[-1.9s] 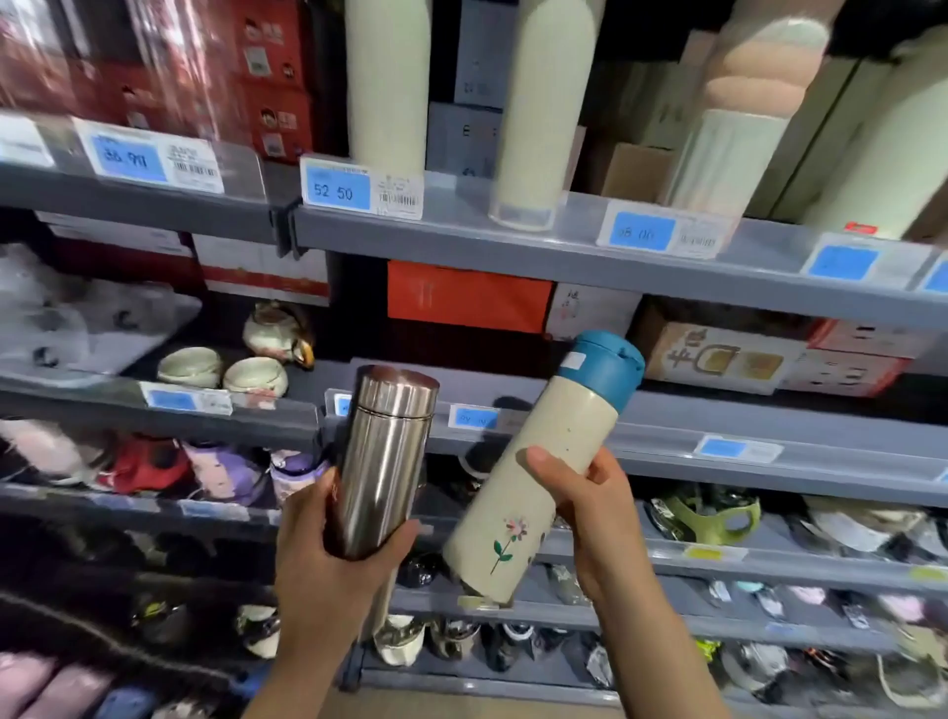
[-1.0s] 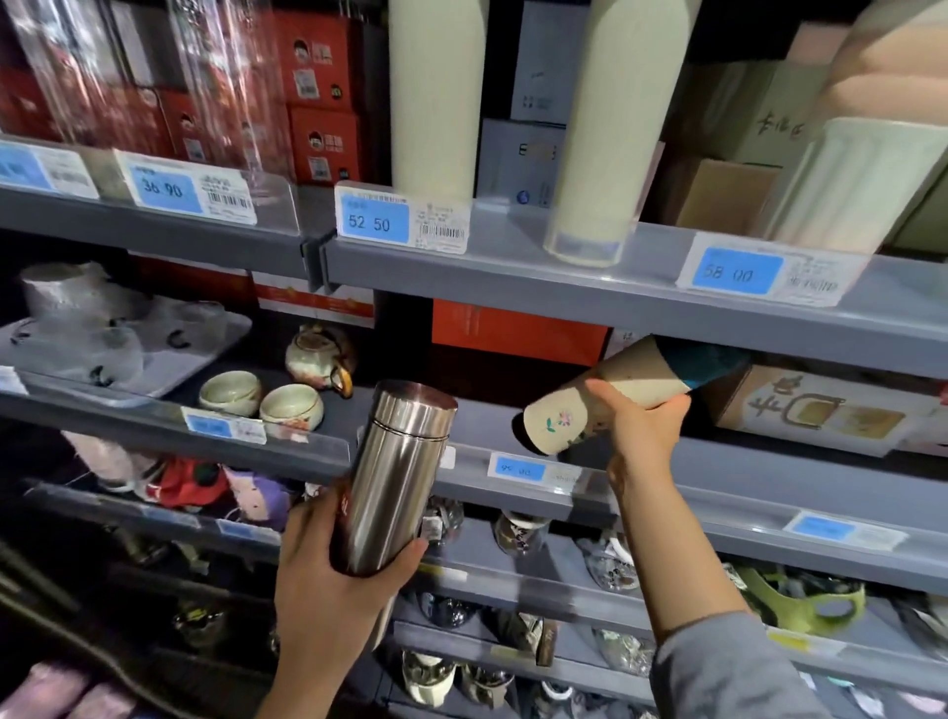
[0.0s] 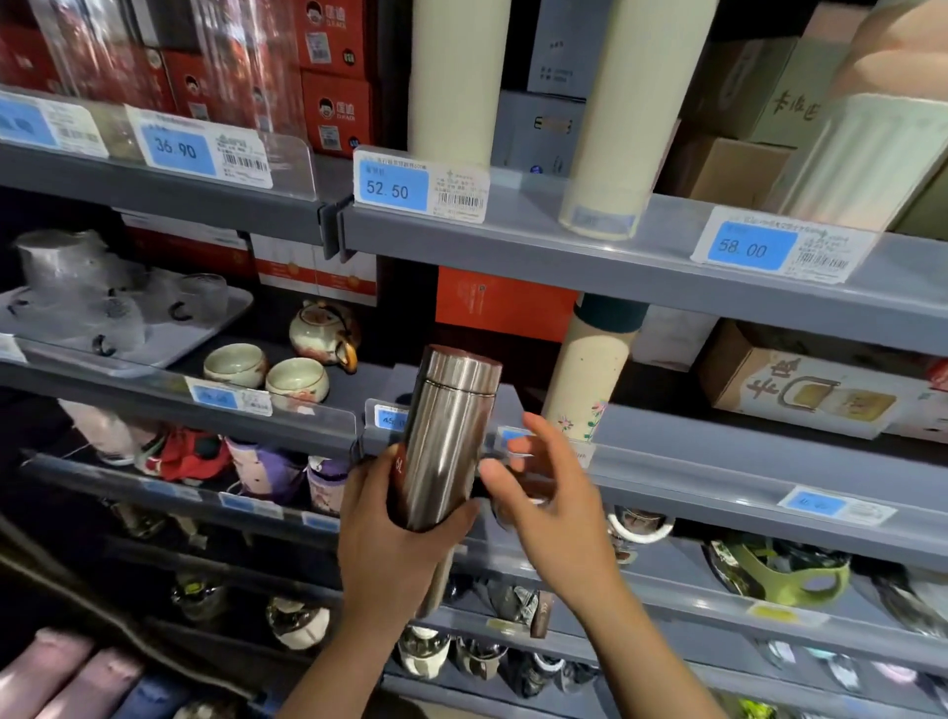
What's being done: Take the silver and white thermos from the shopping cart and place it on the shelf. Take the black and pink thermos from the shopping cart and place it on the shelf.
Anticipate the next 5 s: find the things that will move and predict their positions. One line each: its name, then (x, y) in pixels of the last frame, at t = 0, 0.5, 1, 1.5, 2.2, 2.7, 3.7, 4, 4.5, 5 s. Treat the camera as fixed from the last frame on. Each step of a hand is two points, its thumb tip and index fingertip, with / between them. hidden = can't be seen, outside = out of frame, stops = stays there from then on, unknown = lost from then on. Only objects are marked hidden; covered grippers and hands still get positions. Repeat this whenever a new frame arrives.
stainless steel thermos: (441, 467) (443, 455) (466, 340) (472, 330) (453, 326) (453, 323) hidden hidden hidden hidden
pink-and-white gradient thermos: (33, 674) (33, 674) (33, 674) (33, 674) (33, 674) (33, 674) (33, 674) (33, 674) (33, 674) outside
left hand: (479, 510)/(415, 447) (463, 523)/(419, 430) (329, 688)/(314, 641) (323, 680)/(311, 645) (324, 674)/(308, 639) (325, 687)/(311, 648) outside outside outside outside
right hand: (483, 463)/(503, 422) (393, 442)/(439, 419) (446, 309)/(472, 332) (437, 319)/(476, 343) (410, 349)/(464, 350) (411, 359)/(470, 341) outside outside outside outside

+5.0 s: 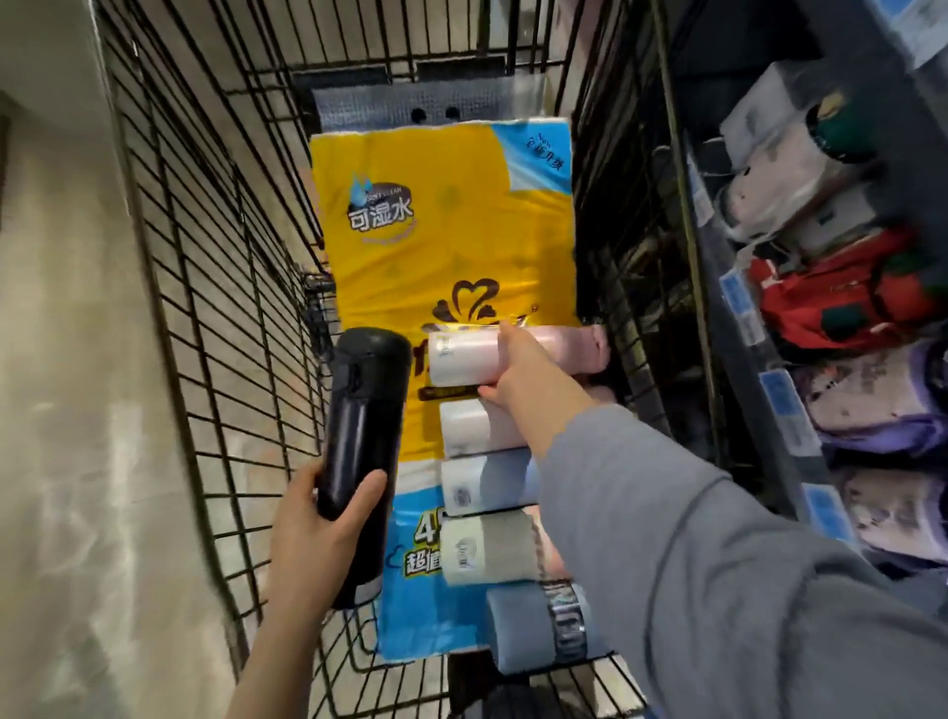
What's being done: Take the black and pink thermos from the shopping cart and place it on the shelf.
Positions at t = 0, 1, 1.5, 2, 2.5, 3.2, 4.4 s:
black thermos: (360, 463) (486, 531) outside hidden hidden hidden hidden
pink-and-white gradient thermos: (517, 353) (706, 537) outside hidden hidden hidden hidden
left hand: (381, 481)/(352, 468) (537, 597)/(477, 517) outside unknown
right hand: (495, 319)/(500, 355) (677, 580)/(693, 474) outside unknown

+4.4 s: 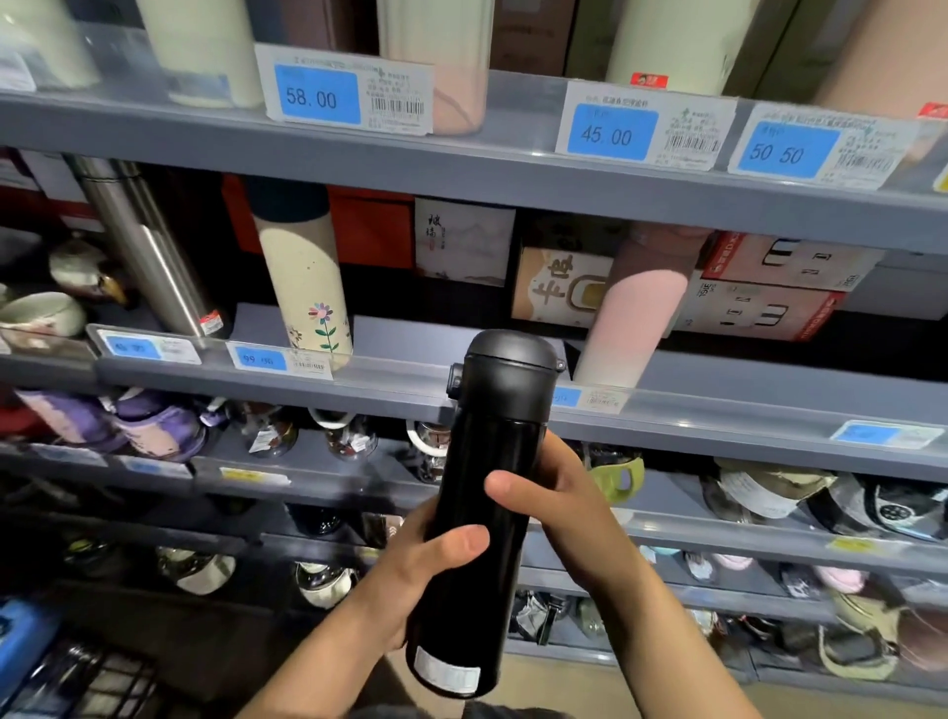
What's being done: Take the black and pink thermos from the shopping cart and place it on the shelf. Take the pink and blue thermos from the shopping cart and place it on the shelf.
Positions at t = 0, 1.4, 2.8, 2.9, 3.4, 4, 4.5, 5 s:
black thermos: (481, 511) (465, 300) (456, 289) stops
left hand: (506, 559)/(521, 511) (408, 429)/(367, 355) (374, 440)/(360, 392) (349, 469)/(345, 434) outside outside outside outside
right hand: (483, 491)/(479, 451) (453, 255)/(500, 262) (462, 367)/(488, 335) (417, 406)/(426, 385) outside outside outside outside

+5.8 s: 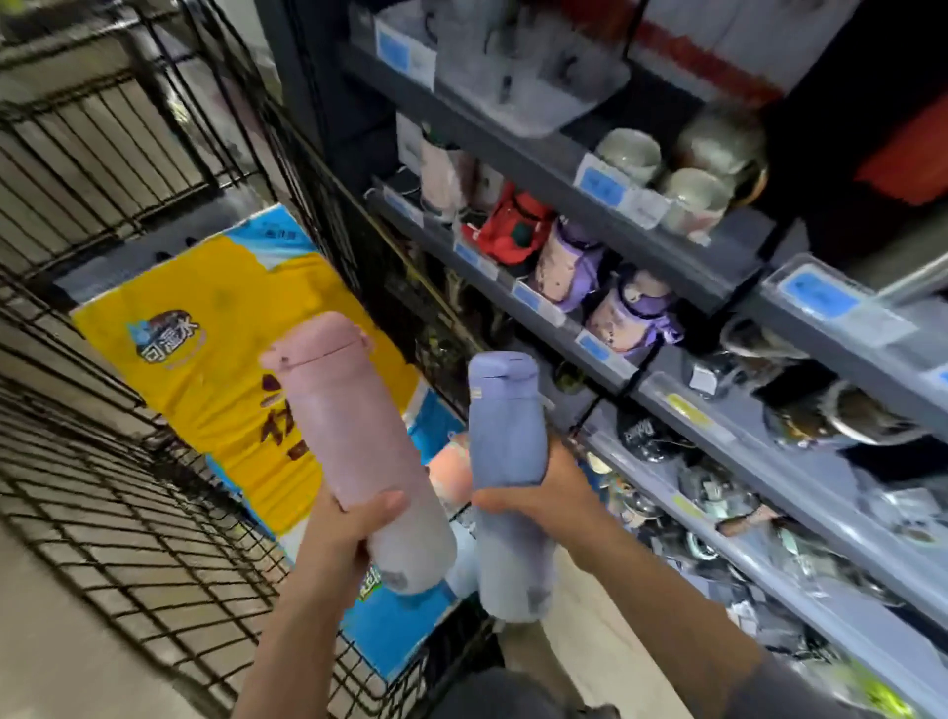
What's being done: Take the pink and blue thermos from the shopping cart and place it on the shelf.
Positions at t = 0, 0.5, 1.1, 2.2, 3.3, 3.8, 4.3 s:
pink-and-white gradient thermos: (363, 452) outside outside outside outside outside outside
blue gradient thermos: (511, 482) outside outside outside outside outside outside
left hand: (419, 522)/(401, 456) outside/(936, 714) outside outside outside outside outside
right hand: (463, 498)/(499, 439) outside outside outside outside outside outside

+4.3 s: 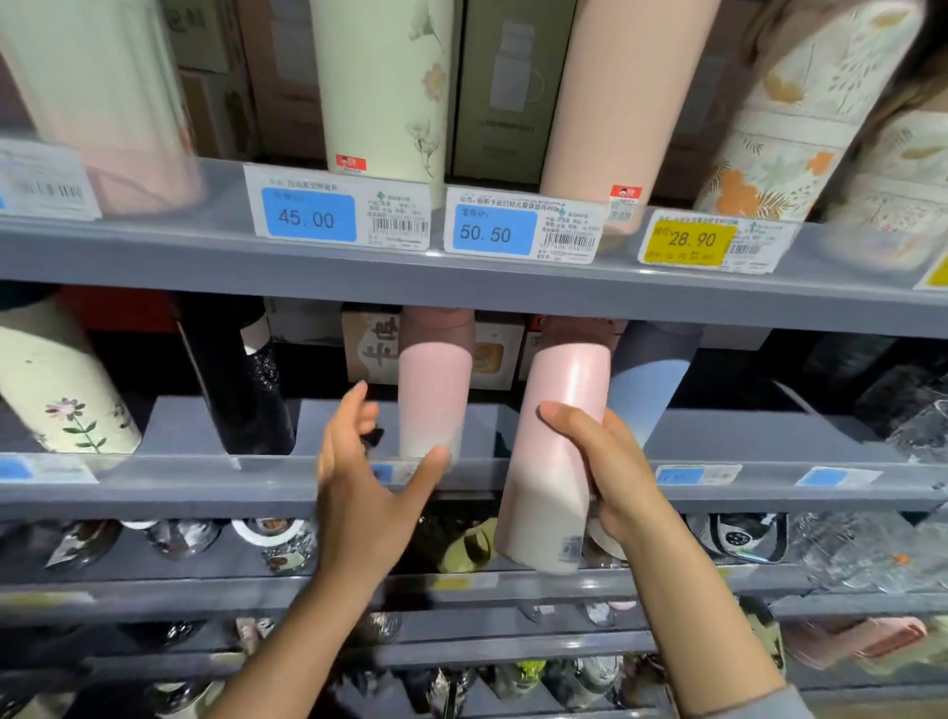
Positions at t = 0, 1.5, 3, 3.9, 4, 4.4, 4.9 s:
pink-and-white gradient thermos: (434, 385) (404, 382) (405, 370) stops
pink-and-white gradient thermos: (555, 445) (526, 392) (520, 398) stops
left hand: (446, 456)/(371, 380) (440, 434)/(362, 355) (349, 702)/(355, 691) outside outside outside outside
right hand: (542, 418)/(541, 407) (496, 386)/(537, 357) (401, 627)/(402, 605) outside outside outside outside

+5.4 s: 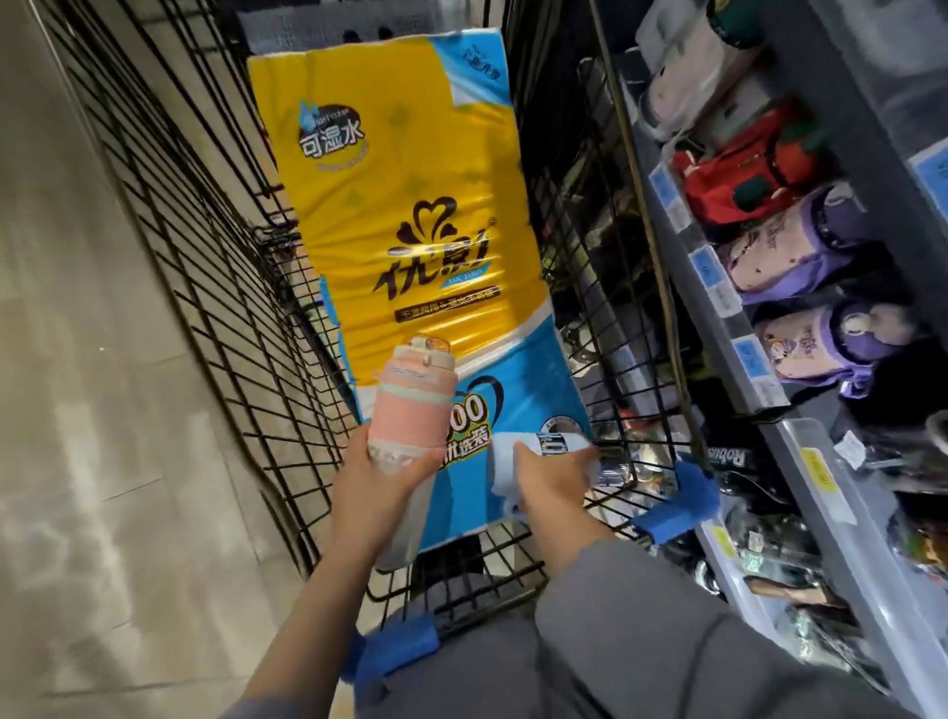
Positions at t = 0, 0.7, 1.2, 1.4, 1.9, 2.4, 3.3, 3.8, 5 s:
peach-and-cream bottle: (403, 449) (401, 475) (423, 480) (445, 465) (852, 682) outside outside outside outside
short light-blue bottle with steel cap: (545, 463) (540, 448) (529, 442) (541, 417) outside outside hidden outside outside
left hand: (444, 453)/(397, 425) (440, 486)/(396, 442) (452, 513)/(421, 445) (474, 508)/(452, 436) outside/(814, 644) outside unknown
right hand: (514, 443)/(577, 450) (508, 452)/(598, 424) (494, 453)/(552, 427) (506, 420)/(551, 406) outside outside unknown

